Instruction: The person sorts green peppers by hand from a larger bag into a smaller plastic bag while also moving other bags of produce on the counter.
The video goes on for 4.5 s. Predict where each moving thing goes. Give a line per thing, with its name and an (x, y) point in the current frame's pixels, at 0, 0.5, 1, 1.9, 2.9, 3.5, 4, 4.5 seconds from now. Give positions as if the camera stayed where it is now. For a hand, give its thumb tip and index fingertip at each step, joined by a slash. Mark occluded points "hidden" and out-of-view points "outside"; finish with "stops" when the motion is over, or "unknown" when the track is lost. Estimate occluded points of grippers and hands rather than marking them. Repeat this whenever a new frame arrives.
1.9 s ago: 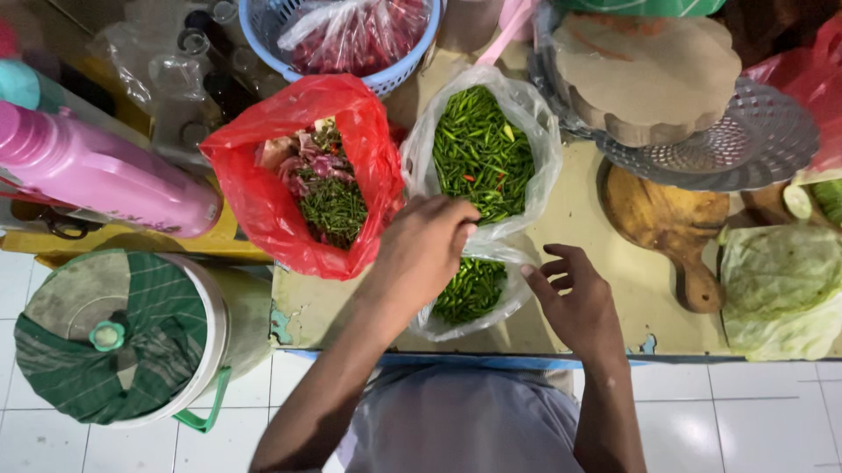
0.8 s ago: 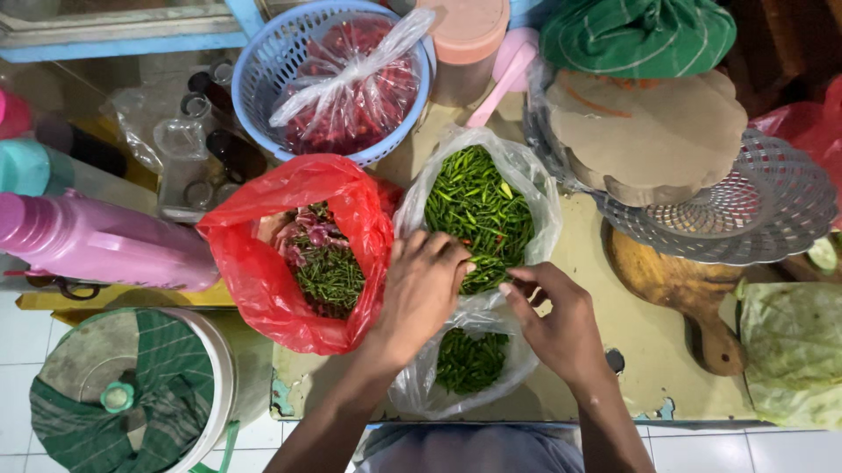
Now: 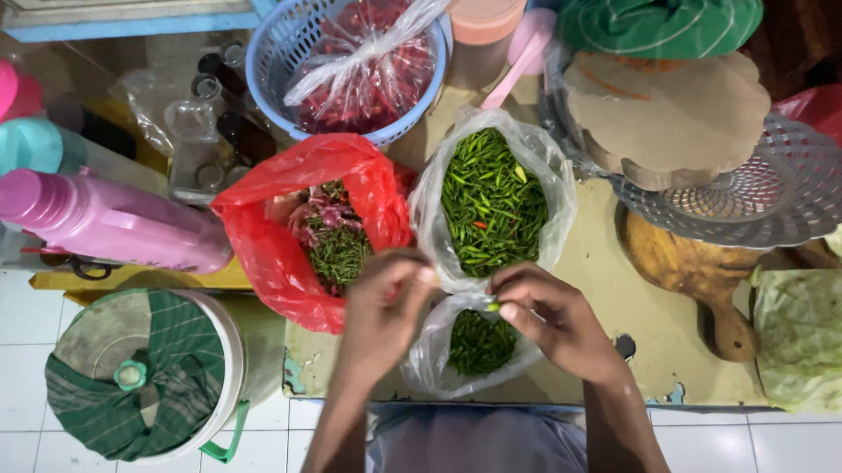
green chili pepper: hidden hidden hidden (503, 266) (500, 284) (488, 296) (490, 309) (495, 320)
left hand: (429, 277)/(430, 276) (461, 265)/(459, 246) (470, 258)/(465, 258) (491, 275)/(485, 266) (481, 300)/(478, 294) (466, 309)/(463, 303) (411, 292)/(413, 286) (339, 259)/(329, 251)
right hand: (504, 312)/(498, 308) (498, 343)/(493, 315) (509, 285)/(515, 262) (526, 276)/(509, 273) (505, 297)/(507, 278) (497, 305)/(492, 289) (490, 321)/(489, 306) (506, 332)/(501, 315)

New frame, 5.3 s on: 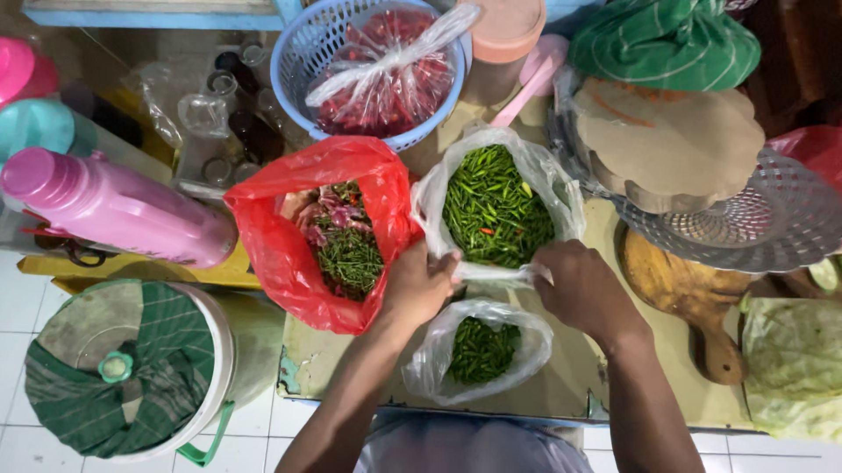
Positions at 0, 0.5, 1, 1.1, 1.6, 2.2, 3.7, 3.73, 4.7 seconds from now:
small clear bag of green chilies: (479, 351) (479, 351) (479, 351) (479, 351) (479, 351) (479, 351) (479, 351) (479, 351) (496, 321)
left hand: (457, 255)/(453, 257) (472, 265)/(445, 255) (477, 229)/(488, 213) (472, 215)/(483, 202) (471, 221)/(479, 207) (492, 256)/(486, 244) (455, 314)/(430, 291) (459, 324)/(424, 288) (479, 301)/(446, 259)
right hand: (535, 278)/(535, 266) (540, 297)/(534, 275) (518, 277)/(525, 271) (521, 276)/(527, 273) (520, 264)/(523, 249) (502, 283)/(516, 261) (510, 331)/(517, 312) (510, 332)/(521, 310) (543, 321)/(574, 273)

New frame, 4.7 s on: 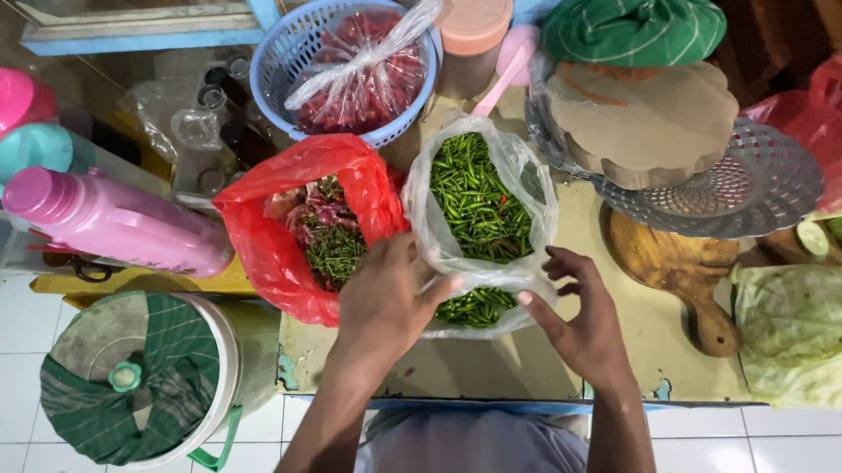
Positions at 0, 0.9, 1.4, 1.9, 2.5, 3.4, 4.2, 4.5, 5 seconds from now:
green chili pepper: hidden (488, 212) (488, 208) (500, 207) (485, 283) hidden hidden hidden hidden
green chili pepper: hidden hidden hidden hidden hidden hidden (493, 219) (490, 225) (477, 301)
left hand: (454, 282)/(420, 244) (480, 209)/(474, 205) (475, 216)/(475, 206) (467, 206)/(466, 199) (462, 201)/(454, 199) (465, 209)/(464, 213) (486, 230)/(478, 218) (470, 225)/(475, 222) (316, 231)/(309, 222)
right hand: (520, 298)/(548, 248) (517, 252)/(526, 234) (496, 220)/(498, 204) (510, 212)/(502, 211) (495, 282)/(495, 267) (503, 259)/(498, 250) (502, 225)/(507, 220) (501, 231)/(497, 225) (485, 311)/(489, 299)

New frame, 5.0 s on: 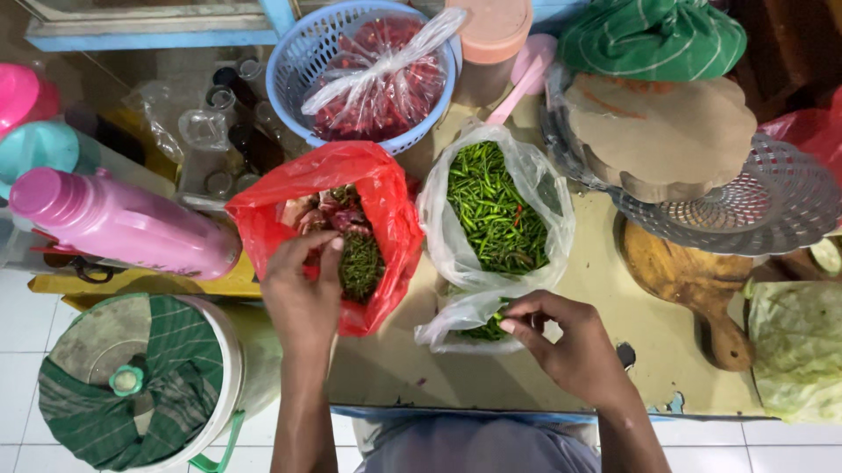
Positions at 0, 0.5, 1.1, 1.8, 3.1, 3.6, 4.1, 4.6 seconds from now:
small clear bag of green chilies: (478, 323) (477, 325) (479, 323) (484, 323) (490, 340) stops
left hand: (335, 242)/(329, 232) (466, 348)/(421, 298) (444, 323)/(433, 321) (418, 308)/(429, 318) (481, 261)/(469, 249) (483, 252)/(477, 230) (484, 242)/(481, 234) (514, 260)/(506, 245)
right hand: (507, 327)/(510, 315) (506, 334)/(505, 316) (518, 321)/(519, 303) (539, 319)/(551, 296) (532, 321)/(550, 289) (531, 313)/(537, 282) (535, 299)/(538, 274) (524, 264)/(521, 262)

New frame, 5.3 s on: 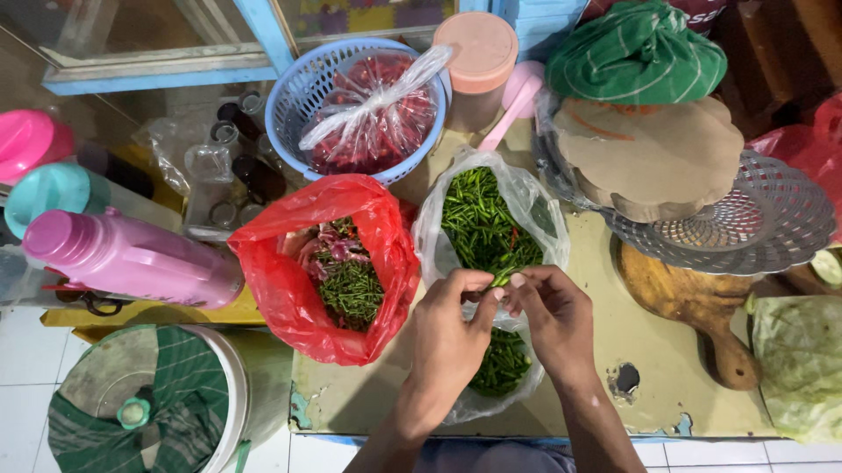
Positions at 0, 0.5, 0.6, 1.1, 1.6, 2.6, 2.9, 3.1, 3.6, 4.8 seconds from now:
green chili pepper: (503, 277) (493, 282) (489, 283) (491, 296) (477, 310) (460, 333) (427, 343) (403, 347) (438, 296) hidden
left hand: (495, 293)/(486, 279) (485, 299)/(473, 286) (480, 296)/(469, 285) (481, 308)/(474, 296) (466, 327)/(466, 317) (457, 346)/(444, 326) (418, 350)/(418, 344) (368, 343)/(369, 337) (298, 287)/(287, 283) (459, 243)/(465, 236)
right hand: (518, 281)/(514, 280) (501, 293)/(508, 285) (505, 291)/(510, 282) (505, 297)/(507, 286) (485, 314)/(488, 304) (464, 344)/(465, 329) (434, 355)/(434, 341) (413, 355)/(412, 336) (445, 306)/(441, 290) (521, 290)/(522, 283)

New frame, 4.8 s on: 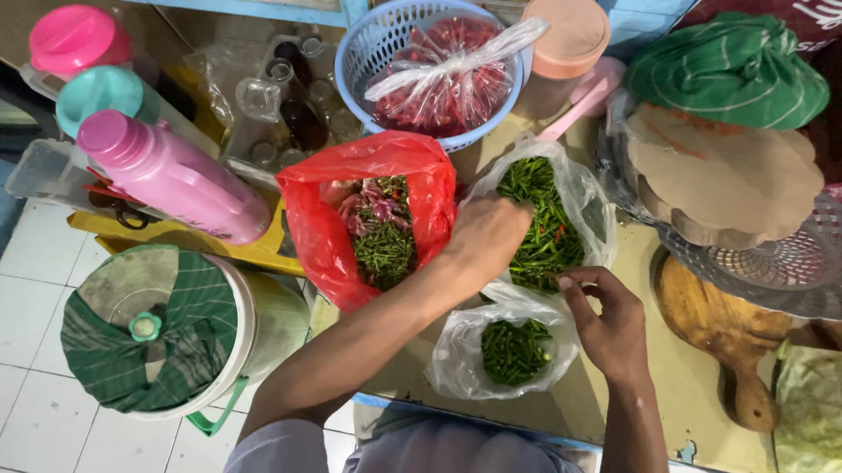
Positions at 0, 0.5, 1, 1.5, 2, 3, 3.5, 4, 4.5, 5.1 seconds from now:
green chili pepper: hidden (527, 206) (552, 230) (563, 240) (523, 268) hidden hidden hidden hidden hidden
green chili pepper: hidden hidden hidden hidden hidden hidden hidden (546, 329) (552, 328) (557, 301)
left hand: (509, 223)/(516, 217) (524, 211)/(520, 204) (541, 234)/(544, 221) (550, 241)/(547, 228) (508, 267)/(510, 268) (531, 244)/(553, 236) (557, 251)/(559, 239) (538, 338)/(535, 324) (530, 332)/(528, 318) (549, 311)/(547, 301)
right hand: (565, 283)/(566, 277) (561, 283)/(565, 274) (557, 246)/(563, 221) (567, 254)/(575, 238) (535, 278)/(529, 265) (578, 398)/(586, 379) (569, 411)/(576, 395) (555, 372)/(562, 347) (571, 340)/(581, 329) (551, 328)/(561, 304)

